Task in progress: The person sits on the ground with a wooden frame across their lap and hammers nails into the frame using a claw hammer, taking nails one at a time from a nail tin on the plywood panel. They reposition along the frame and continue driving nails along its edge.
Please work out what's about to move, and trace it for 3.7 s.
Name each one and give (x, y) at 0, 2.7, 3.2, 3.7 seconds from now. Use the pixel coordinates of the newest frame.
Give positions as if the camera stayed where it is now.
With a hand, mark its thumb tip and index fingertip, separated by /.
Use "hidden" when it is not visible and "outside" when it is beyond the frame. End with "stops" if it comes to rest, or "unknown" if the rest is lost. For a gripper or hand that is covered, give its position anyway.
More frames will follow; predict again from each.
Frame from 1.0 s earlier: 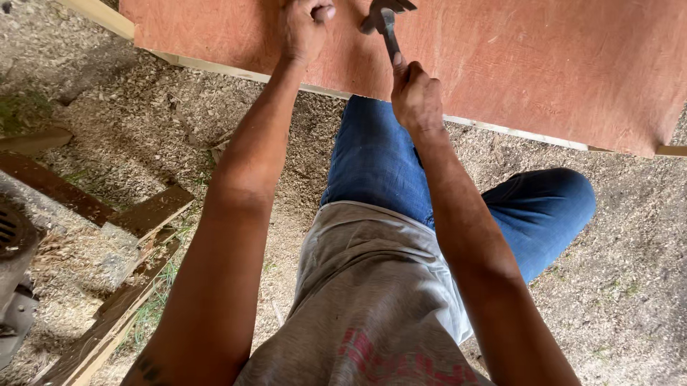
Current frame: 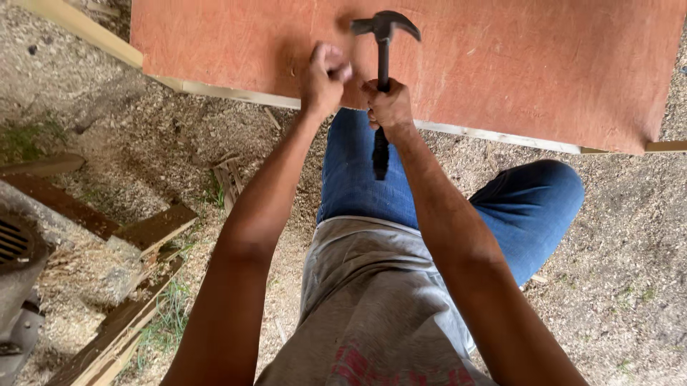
claw hammer with black grip: (383, 86) (378, 72) stops
left hand: (350, 61)/(341, 48) (342, 25)/(343, 10) (340, 27)/(342, 10) (349, 27)/outside

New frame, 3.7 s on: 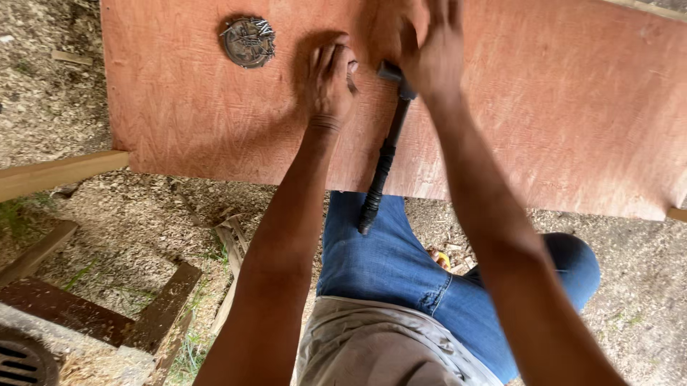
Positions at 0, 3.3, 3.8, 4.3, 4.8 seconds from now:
claw hammer with black grip: (391, 139) (421, 83) (413, 85) (408, 109) (404, 106)
left hand: (359, 74)/(352, 49) (358, 16)/outside unknown
right hand: (394, 8)/outside (412, 79)/(415, 85) (403, 85)/(413, 91) (397, 104)/(410, 110) (394, 102)/(409, 106)

